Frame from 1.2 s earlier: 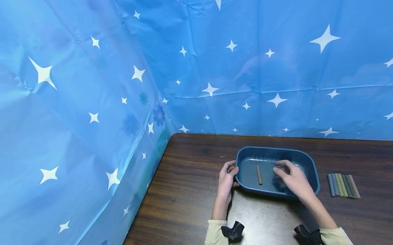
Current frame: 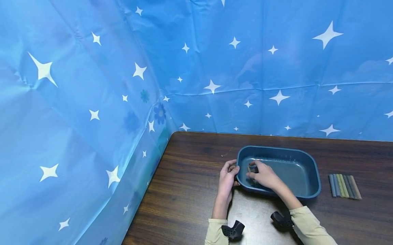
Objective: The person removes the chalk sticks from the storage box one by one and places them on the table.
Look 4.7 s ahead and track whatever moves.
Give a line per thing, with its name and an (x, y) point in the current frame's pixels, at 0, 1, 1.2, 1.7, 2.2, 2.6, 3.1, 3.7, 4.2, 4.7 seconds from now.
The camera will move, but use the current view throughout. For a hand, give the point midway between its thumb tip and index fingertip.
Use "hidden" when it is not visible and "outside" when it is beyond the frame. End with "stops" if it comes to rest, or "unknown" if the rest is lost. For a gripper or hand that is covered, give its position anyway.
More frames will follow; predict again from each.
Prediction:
brown chalk stick: (249, 173) (241, 173) (243, 172) (253, 167) (275, 163) (294, 160) (330, 161) (359, 176) hidden hidden
right hand: (240, 166) (234, 166) (235, 165) (245, 159) (264, 154) (283, 152) (316, 152) (347, 166) unknown

